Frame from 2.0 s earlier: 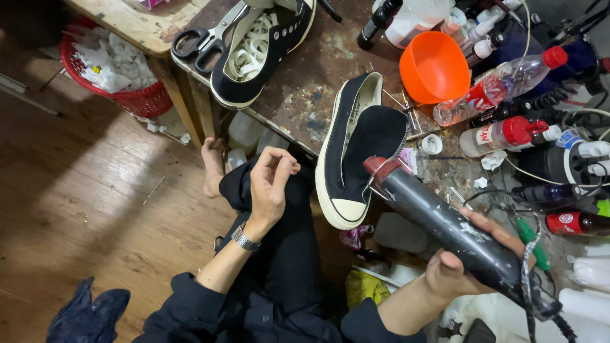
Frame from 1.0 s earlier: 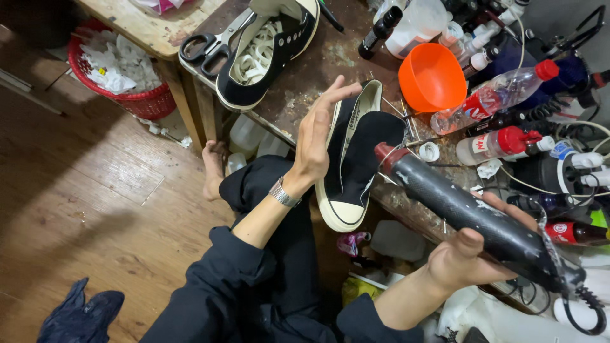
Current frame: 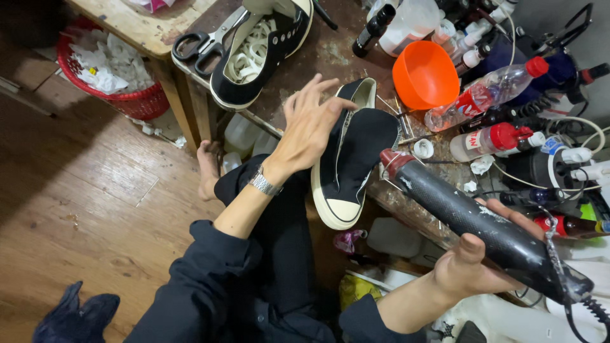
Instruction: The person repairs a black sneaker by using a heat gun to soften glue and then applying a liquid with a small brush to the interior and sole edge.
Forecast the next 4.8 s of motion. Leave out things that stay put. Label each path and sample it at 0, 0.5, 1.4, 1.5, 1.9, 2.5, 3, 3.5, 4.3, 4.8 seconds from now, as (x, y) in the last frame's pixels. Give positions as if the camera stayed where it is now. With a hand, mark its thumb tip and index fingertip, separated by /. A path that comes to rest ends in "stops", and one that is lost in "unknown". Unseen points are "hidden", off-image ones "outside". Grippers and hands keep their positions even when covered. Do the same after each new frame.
black heat gun with red nozzle: (478, 225) (466, 232) (452, 242) (449, 243) (446, 244) (439, 239) (437, 238) (441, 233) (466, 229) (474, 233)
left hand: (334, 103)/(359, 112) (331, 96)/(367, 117) (332, 95)/(367, 122) (332, 96)/(368, 121) (333, 96)/(367, 121) (334, 96)/(368, 123) (333, 95)/(369, 122) (335, 97)/(370, 121) (335, 97)/(376, 125) (333, 99)/(374, 130)
right hand: (474, 234)/(516, 220) (459, 245)/(502, 230) (444, 255)/(493, 243) (437, 250)/(479, 233) (426, 251)/(470, 230) (426, 254)/(472, 235) (422, 251)/(471, 232) (432, 257)/(483, 239) (459, 255)/(506, 243) (476, 254)/(512, 240)

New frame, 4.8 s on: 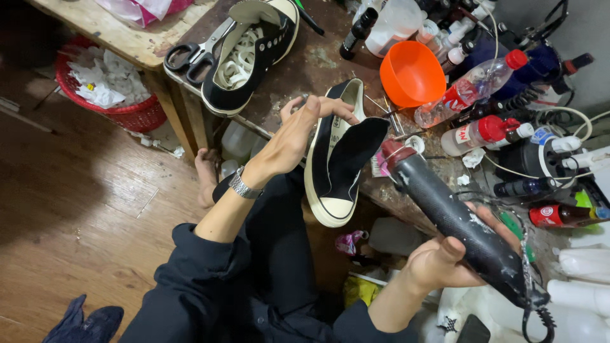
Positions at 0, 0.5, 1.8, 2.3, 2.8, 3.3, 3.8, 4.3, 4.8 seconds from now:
black heat gun with red nozzle: (458, 221) (471, 215) (438, 222) (432, 226) (436, 224) (438, 224) (439, 230) (436, 219) (437, 219)
left hand: (313, 98)/(358, 127) (313, 101)/(356, 131) (315, 97)/(350, 134) (341, 130)/(352, 127) (332, 168)/(342, 134) (325, 168)/(339, 139) (326, 169)/(338, 138) (325, 169)/(340, 135) (328, 141)/(344, 132)
right hand: (460, 241)/(496, 226) (468, 228)/(502, 225) (433, 237)/(478, 231) (424, 242)/(469, 226) (427, 238)/(471, 223) (431, 239)/(472, 222) (418, 244)/(461, 217) (425, 236)/(468, 213) (433, 238)/(472, 217)

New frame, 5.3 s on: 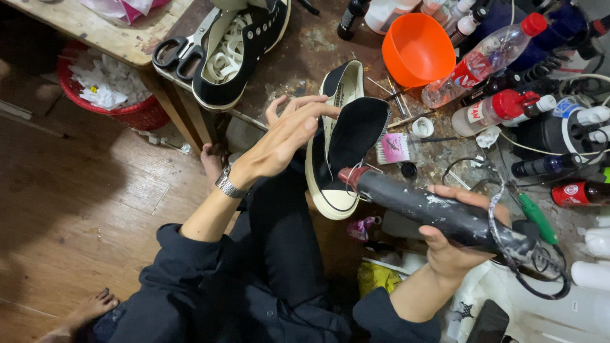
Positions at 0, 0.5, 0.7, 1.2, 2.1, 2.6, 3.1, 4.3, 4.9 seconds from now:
black heat gun with red nozzle: (441, 214) (437, 214) (437, 209) (432, 209) (436, 210) (459, 194) (475, 197) (433, 215) (443, 212)
left hand: (314, 121)/(342, 116) (311, 118)/(343, 115) (311, 118)/(342, 115) (312, 119)/(343, 115) (308, 113)/(348, 109) (308, 114)/(348, 110) (306, 113)/(345, 114) (319, 146)/(339, 121) (314, 154)/(329, 104)
right hand: (425, 227)/(467, 199) (421, 231)/(463, 201) (425, 231)/(471, 205) (415, 230)/(459, 198) (424, 234)/(475, 208) (453, 218)/(503, 199) (475, 214)/(508, 200) (419, 232)/(462, 206) (433, 223)/(478, 201)

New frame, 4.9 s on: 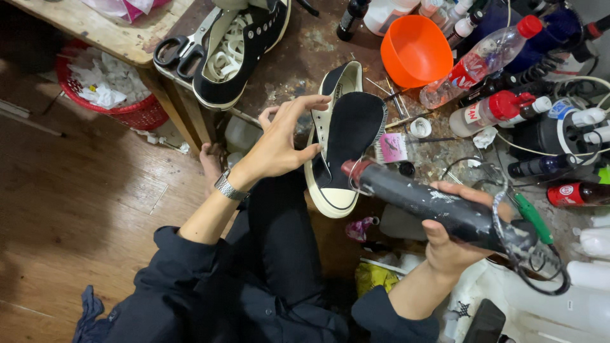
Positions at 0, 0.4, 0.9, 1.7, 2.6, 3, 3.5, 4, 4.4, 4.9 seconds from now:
black heat gun with red nozzle: (441, 209) (439, 212) (432, 204) (435, 196) (475, 186) (466, 182) (438, 207) (442, 185) (459, 187) (432, 207)
left hand: (313, 152)/(329, 102) (313, 150)/(326, 94) (314, 152)/(323, 89) (319, 150)/(319, 75) (310, 135)/(316, 72) (313, 134)/(317, 72) (312, 117)/(314, 68) (311, 112)/(316, 68) (306, 107)/(318, 70) (306, 105)/(316, 69)
right hand: (432, 220)/(475, 199) (424, 222)/(461, 194) (420, 217)/(463, 194) (418, 209)/(463, 186) (471, 200)/(513, 186) (463, 198)/(506, 184) (413, 212)/(459, 191) (428, 200)/(483, 180) (457, 205)/(501, 189) (407, 213)/(450, 198)

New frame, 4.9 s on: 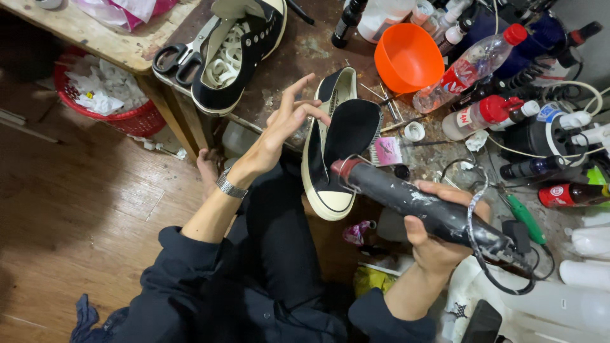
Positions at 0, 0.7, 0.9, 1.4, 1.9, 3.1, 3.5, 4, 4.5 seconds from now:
black heat gun with red nozzle: (425, 208) (419, 203) (421, 198) (414, 197) (452, 190) (431, 204) (436, 203) stops
left hand: (303, 110)/(312, 75) (300, 107)/(313, 78) (300, 106)/(313, 77) (300, 106)/(314, 78) (297, 105)/(319, 79) (326, 155)/(321, 86) (315, 143)/(312, 90) (326, 145)/(317, 90) (327, 142)/(319, 88)
right hand: (402, 213)/(442, 199) (400, 210)/(443, 192) (405, 211)/(444, 192) (399, 209)/(438, 193) (446, 204)/(488, 196) (412, 213)/(448, 196) (433, 213)/(473, 199) (438, 213)/(478, 201) (434, 216)/(473, 203)

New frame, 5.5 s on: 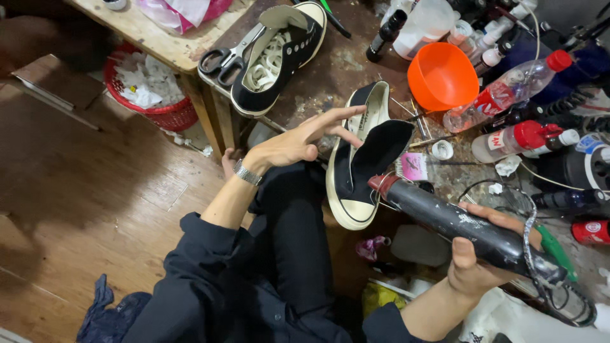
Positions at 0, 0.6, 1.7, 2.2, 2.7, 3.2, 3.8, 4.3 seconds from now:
black heat gun with red nozzle: (464, 227) (468, 227) (468, 230) (480, 235) (483, 233) (472, 227) (476, 227) (467, 225)
left hand: (310, 152)/(363, 111) (362, 155)/(366, 108) (212, 179)/(291, 160) (314, 136)/(327, 128) (343, 153)/(341, 156) (351, 157)/(351, 144) (357, 158)/(372, 102) (358, 164)/(366, 96)
right hand: (461, 236)/(501, 226) (465, 236)/(505, 225) (477, 237)/(511, 223) (481, 243)/(516, 230) (488, 245)/(523, 229) (477, 236)/(510, 225) (480, 236)/(511, 222) (470, 234)/(502, 222)

